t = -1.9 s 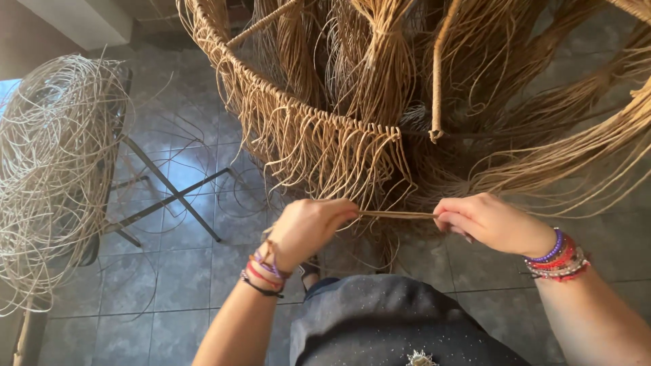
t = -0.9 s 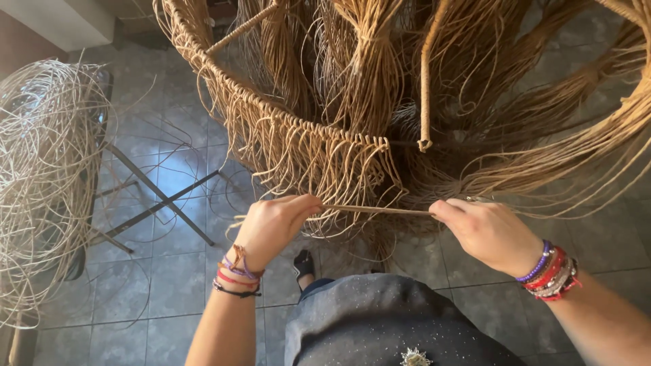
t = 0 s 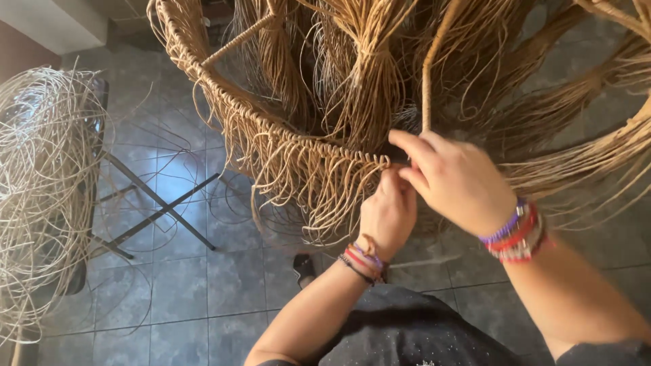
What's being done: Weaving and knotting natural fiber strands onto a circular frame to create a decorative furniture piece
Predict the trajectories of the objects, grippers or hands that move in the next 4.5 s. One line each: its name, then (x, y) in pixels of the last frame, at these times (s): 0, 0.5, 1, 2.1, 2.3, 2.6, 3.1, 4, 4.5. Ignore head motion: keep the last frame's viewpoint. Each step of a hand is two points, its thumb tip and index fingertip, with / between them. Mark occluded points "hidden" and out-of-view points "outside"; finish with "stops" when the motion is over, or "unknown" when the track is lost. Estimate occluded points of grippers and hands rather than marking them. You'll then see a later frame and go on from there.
thin natural fiber strand: (405, 175) (414, 188) (417, 183) (414, 188) (417, 189) (419, 197) (413, 186) (406, 186) (405, 188)
left hand: (412, 187)/(402, 180) (421, 246)/(415, 246) (409, 154)/(399, 141) (334, 175)/(337, 152) (367, 181)/(378, 165) (392, 185)/(400, 159) (386, 175)/(390, 168) (350, 199)/(334, 170) (349, 121)/(369, 166)
right hand: (404, 172)/(404, 146) (422, 227)/(418, 207) (427, 191)/(424, 185) (425, 207)/(409, 212) (429, 207)/(412, 211) (426, 207)/(408, 211) (423, 206)/(408, 211) (414, 205)/(401, 206) (416, 208)/(407, 208)

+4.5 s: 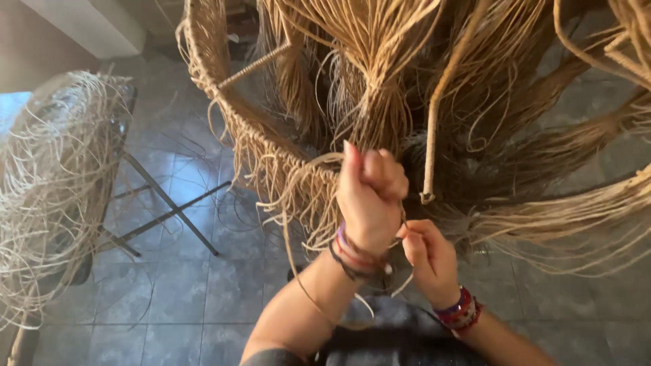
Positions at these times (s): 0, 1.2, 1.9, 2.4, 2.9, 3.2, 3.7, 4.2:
thin natural fiber strand: (401, 216) (393, 215) (383, 204) hidden hidden hidden hidden hidden
left hand: (350, 146)/(366, 191) (373, 229)/(376, 269) (353, 249)/(374, 251) (145, 244)/(159, 238) (6, 257)/(10, 248) outside outside (26, 171)/(50, 172)
right hand: (412, 236)/(403, 235) (415, 218)/(413, 193) (406, 204)/(406, 186) (188, 298)/(166, 283) (48, 265)/(20, 252) (44, 216)/(19, 202) (94, 176)/(73, 170) (50, 160)/(45, 157)

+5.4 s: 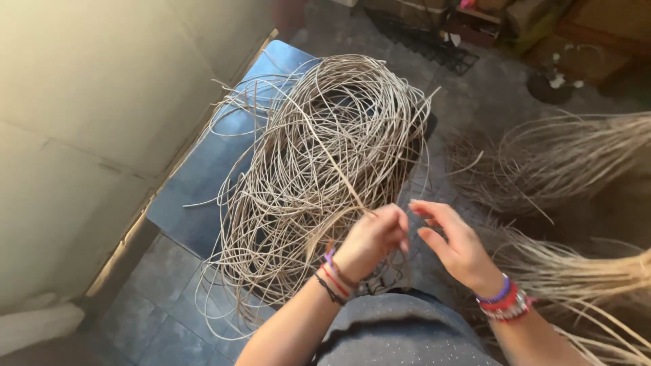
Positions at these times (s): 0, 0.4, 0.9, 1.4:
thin natural fiber strand: (351, 191) (362, 213) (360, 235) (336, 200)
left hand: (398, 212)/(411, 222) (411, 291)/(414, 272) (380, 251)/(393, 270) (370, 253)/(380, 234)
right hand: (419, 229)/(408, 208) (388, 238)/(373, 247) (431, 269)/(413, 264) (355, 214)/(353, 229)

